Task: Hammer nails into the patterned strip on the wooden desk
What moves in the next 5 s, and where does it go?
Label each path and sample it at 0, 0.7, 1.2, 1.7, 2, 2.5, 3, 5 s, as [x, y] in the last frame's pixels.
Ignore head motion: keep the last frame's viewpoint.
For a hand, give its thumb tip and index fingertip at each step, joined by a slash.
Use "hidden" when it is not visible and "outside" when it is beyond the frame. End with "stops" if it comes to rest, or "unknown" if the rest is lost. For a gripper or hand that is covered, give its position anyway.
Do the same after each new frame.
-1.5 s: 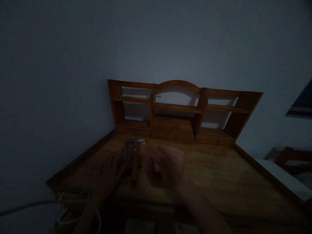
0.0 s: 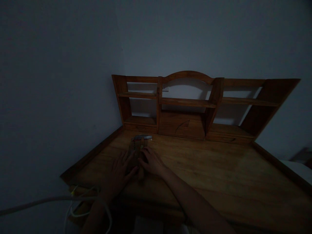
left hand: [136, 168]/[133, 153] [132, 170]/[137, 161] [130, 171]/[137, 165] [127, 144]/[129, 141] [137, 136]/[133, 139] [138, 137]/[134, 139] [150, 138]/[150, 140] [140, 138]/[136, 137]

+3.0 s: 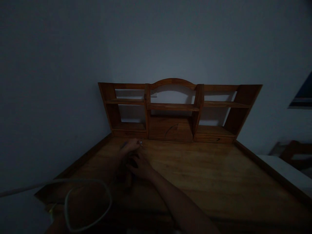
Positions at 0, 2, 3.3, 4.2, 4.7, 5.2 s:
left hand: [140, 143]/[140, 145] [129, 145]/[125, 144] [130, 144]/[127, 145] [137, 145]/[134, 145] unknown

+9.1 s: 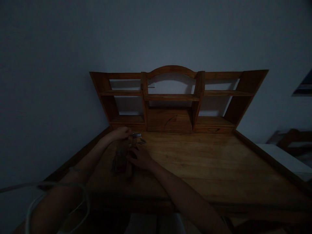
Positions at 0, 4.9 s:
hammer with wooden handle: [130, 151] [232, 152]
patterned cardboard strip with red ends: [122, 158] [169, 155]
left hand: [133, 134]/[131, 138] [167, 157]/[162, 148]
right hand: [127, 158]/[128, 150] [234, 175]/[235, 164]

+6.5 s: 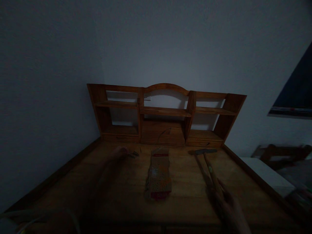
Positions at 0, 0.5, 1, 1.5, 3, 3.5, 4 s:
hammer with wooden handle: [211, 171] [210, 170] [208, 169] [209, 170] [169, 151] [168, 154] [164, 160]
small metal nail: hidden [154, 146] [156, 152] [156, 154] stops
left hand: [132, 154]/[129, 154] [155, 147]/[154, 141] [156, 152]/[156, 145] [157, 154]/[157, 146] [157, 155]/[151, 140] stops
right hand: [214, 190]/[215, 179] [213, 189]/[214, 179] [212, 186]/[213, 179] [213, 189]/[215, 180] [183, 173]/[180, 157] [180, 173]/[178, 158] [177, 176]/[175, 162]

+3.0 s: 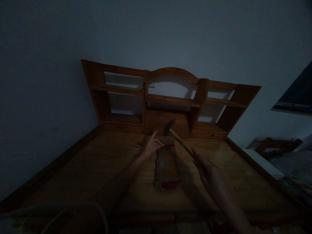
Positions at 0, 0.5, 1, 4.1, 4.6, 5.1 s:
hammer with wooden handle: [181, 142] [181, 145] [176, 151] [184, 139] [205, 155] [210, 155]
left hand: [165, 145]/[157, 131] [164, 146]/[156, 132] [164, 146]/[157, 130] [154, 154]/[153, 148] [147, 136]/[143, 138] unknown
right hand: [198, 165]/[194, 149] [195, 164]/[192, 149] [191, 168]/[188, 153] [190, 153]/[189, 152] [213, 175]/[211, 170] [214, 174]/[214, 170]

